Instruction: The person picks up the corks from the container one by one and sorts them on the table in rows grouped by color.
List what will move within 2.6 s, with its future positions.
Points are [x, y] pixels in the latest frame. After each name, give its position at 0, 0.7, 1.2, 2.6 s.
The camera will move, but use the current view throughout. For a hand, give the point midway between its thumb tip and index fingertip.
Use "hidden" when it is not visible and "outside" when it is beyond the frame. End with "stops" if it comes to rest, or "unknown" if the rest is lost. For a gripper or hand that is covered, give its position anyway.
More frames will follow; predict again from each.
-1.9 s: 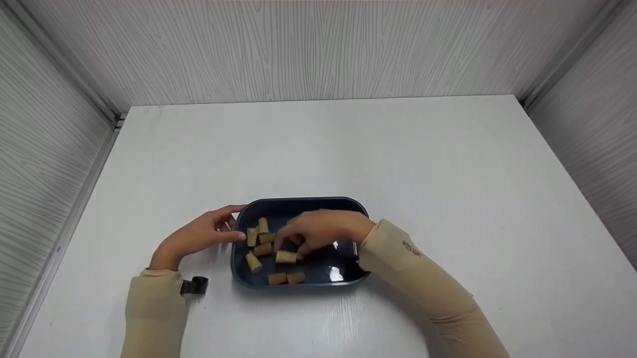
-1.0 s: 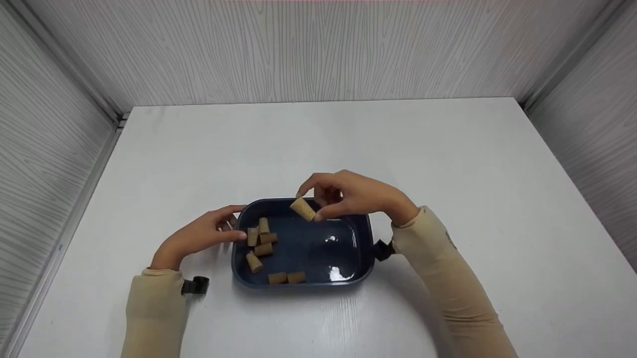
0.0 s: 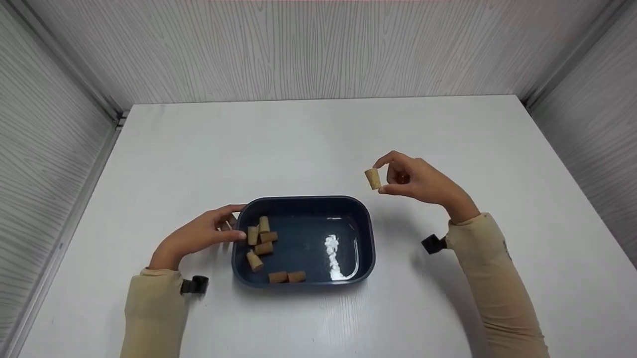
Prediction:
light tan cork: [373, 179] [395, 187] [396, 190] [392, 200]
right hand: [373, 176] [394, 184] [395, 188] [392, 196]

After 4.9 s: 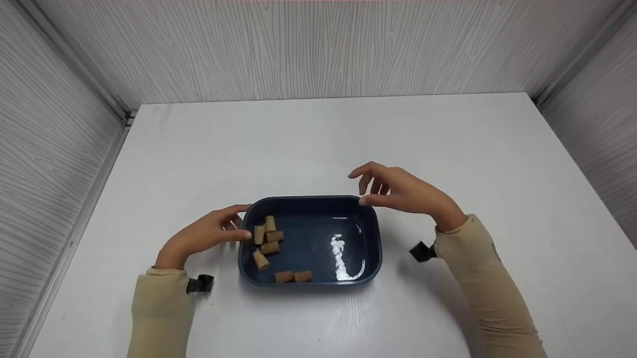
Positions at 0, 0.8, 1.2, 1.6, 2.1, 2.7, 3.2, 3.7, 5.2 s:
right hand: [350, 186] [290, 212] [279, 226] [279, 237] [282, 256] [295, 266] [298, 267] [297, 271] [303, 266]

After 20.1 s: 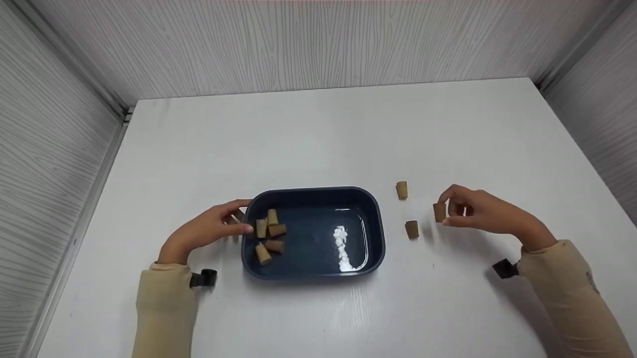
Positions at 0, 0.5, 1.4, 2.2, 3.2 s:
dark brown cork: [440, 212] [446, 225] [437, 229] stops
right hand: [437, 211] [442, 224] [436, 226] [438, 224] [421, 192]

